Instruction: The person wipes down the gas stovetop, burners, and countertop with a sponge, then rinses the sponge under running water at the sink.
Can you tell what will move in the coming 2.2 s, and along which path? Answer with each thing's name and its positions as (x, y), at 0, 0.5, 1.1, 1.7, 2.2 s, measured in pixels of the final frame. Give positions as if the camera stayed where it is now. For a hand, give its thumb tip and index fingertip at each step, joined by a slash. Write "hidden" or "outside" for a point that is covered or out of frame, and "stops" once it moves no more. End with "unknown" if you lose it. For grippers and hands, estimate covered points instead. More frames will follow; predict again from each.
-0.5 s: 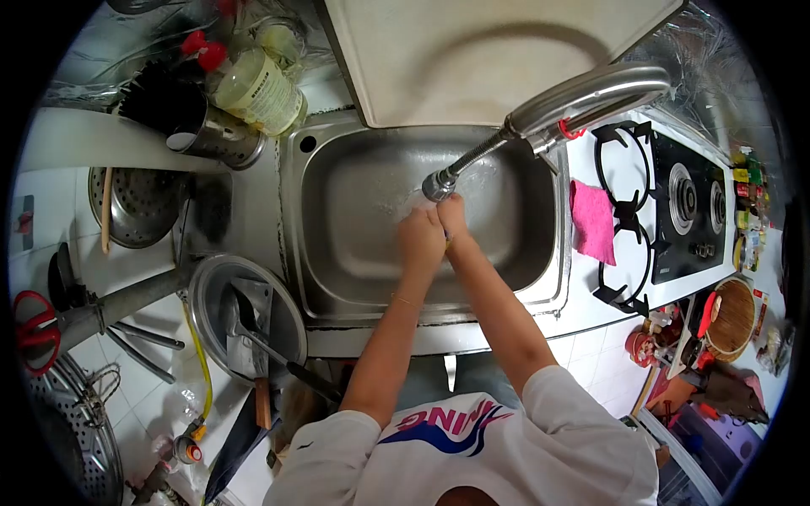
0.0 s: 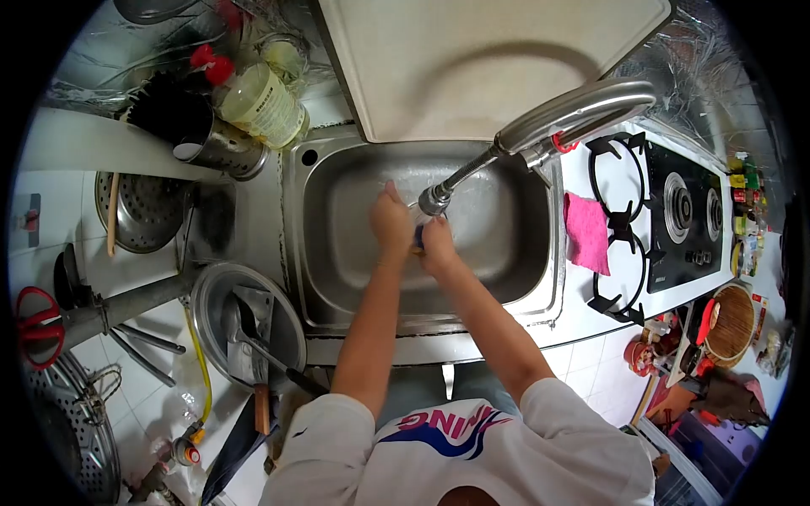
left hand: (404, 191)/(403, 202) (417, 198)/(413, 208) (372, 194)/(385, 202) (425, 210)/(421, 200) (419, 197)/(424, 207)
right hand: (419, 215)/(412, 213) (418, 204)/(411, 201) (440, 197)/(428, 199) (431, 218)/(427, 210) (448, 239)/(445, 234)

